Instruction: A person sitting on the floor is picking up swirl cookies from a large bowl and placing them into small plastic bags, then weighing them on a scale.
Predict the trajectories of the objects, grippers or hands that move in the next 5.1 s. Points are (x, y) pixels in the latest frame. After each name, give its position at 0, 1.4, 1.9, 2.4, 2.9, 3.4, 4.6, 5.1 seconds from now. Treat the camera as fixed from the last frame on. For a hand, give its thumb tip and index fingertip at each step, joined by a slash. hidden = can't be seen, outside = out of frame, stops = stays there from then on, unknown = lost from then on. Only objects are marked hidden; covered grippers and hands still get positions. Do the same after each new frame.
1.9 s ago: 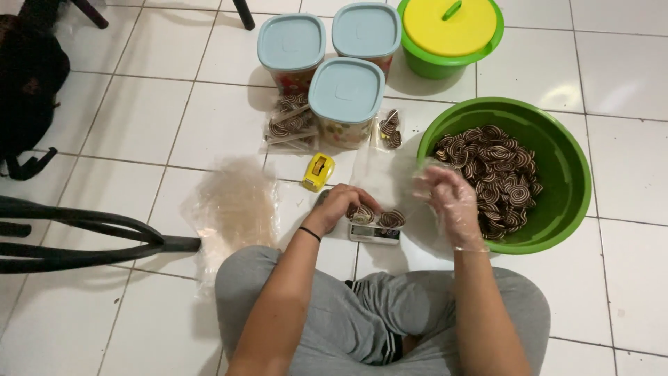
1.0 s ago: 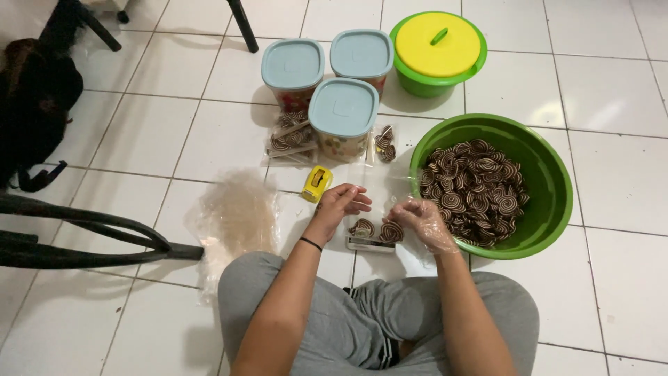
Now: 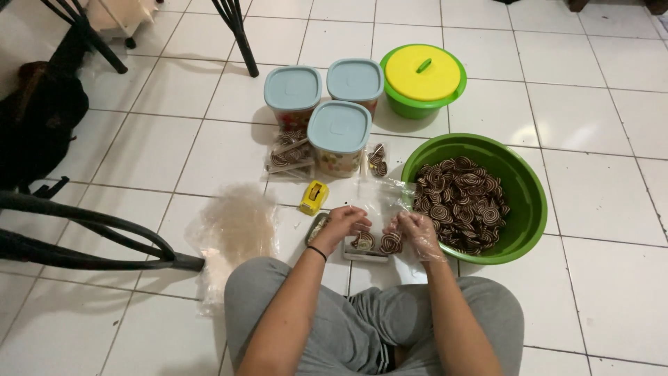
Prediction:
left hand: (361, 213)/(365, 215) (352, 208)/(362, 214) (364, 215)/(369, 221) (359, 208)/(364, 217) (365, 219)/(370, 216) (372, 232)/(374, 221) (374, 221)/(372, 221) (366, 210)/(364, 222)
right hand: (397, 212)/(395, 219) (395, 224)/(393, 220) (404, 220)/(405, 220) (402, 224)/(405, 221) (390, 232)/(394, 224) (386, 214)/(386, 206) (382, 232)/(385, 211) (371, 228)/(374, 218)

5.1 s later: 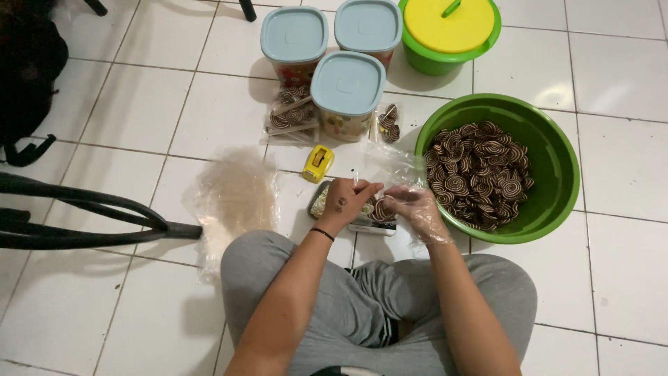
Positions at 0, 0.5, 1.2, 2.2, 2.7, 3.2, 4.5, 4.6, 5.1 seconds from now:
small clear plastic bag of swirl cookies: (387, 188) (380, 195) (380, 196) (389, 196) (388, 199) (385, 196) (375, 206) (376, 203) (381, 196)
left hand: (377, 184)/(374, 197) (362, 183)/(368, 181) (367, 177)/(376, 172) (369, 190)/(375, 177) (364, 184)/(371, 179) (364, 185)/(368, 177) (373, 192)/(377, 187) (369, 188)/(374, 184) (358, 179)/(369, 176)
right hand: (381, 204)/(385, 193) (400, 188)/(396, 187) (412, 186)/(411, 177) (410, 194)/(415, 172) (418, 190)/(418, 184) (413, 192)/(415, 181) (390, 199)/(392, 194) (396, 197)/(396, 192) (416, 190)/(413, 183)

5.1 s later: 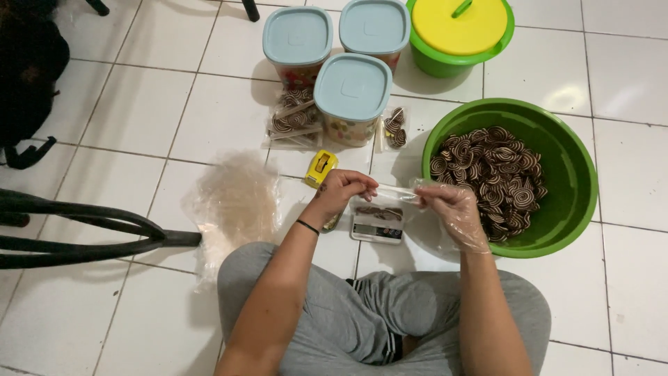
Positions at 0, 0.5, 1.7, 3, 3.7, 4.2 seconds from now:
right hand: (424, 198)/(421, 191) (419, 197)/(420, 189) (417, 198)/(418, 190) (422, 187)/(426, 182) (409, 201)/(408, 189) (401, 204)/(401, 197)

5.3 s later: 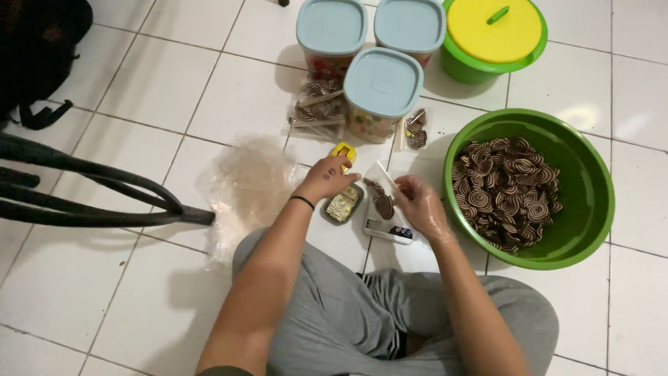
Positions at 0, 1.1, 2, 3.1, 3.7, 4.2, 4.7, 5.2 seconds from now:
small clear plastic bag of swirl cookies: (381, 194) (346, 158) (345, 157) (344, 153) (357, 152) (385, 207) (396, 211) (408, 199)
left hand: (357, 177)/(349, 170) (328, 161)/(331, 165) (326, 164)/(325, 170) (320, 170)/(319, 174) (326, 151)/(324, 150) (375, 193)/(369, 174) (386, 186)/(375, 173) (403, 186)/(405, 187)
right hand: (394, 193)/(392, 185) (340, 158)/(349, 154) (339, 156)/(343, 152) (343, 155)/(345, 151) (359, 152)/(356, 135) (397, 204)/(397, 193) (418, 204)/(419, 197) (418, 194)/(420, 187)

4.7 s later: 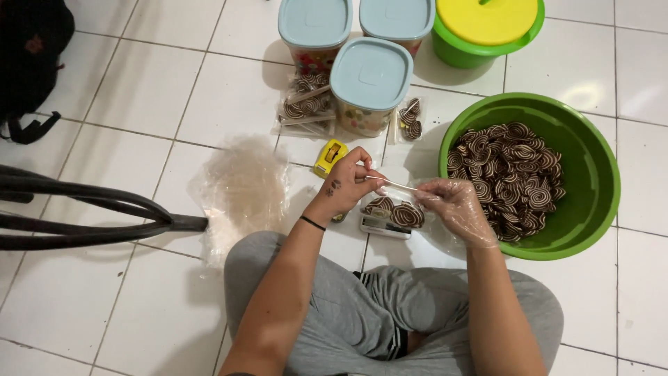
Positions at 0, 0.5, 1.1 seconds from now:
small clear plastic bag of swirl cookies: (394, 206) (405, 194) (403, 196)
left hand: (382, 181)/(370, 169) (400, 181)/(401, 181) (399, 183)/(399, 187)

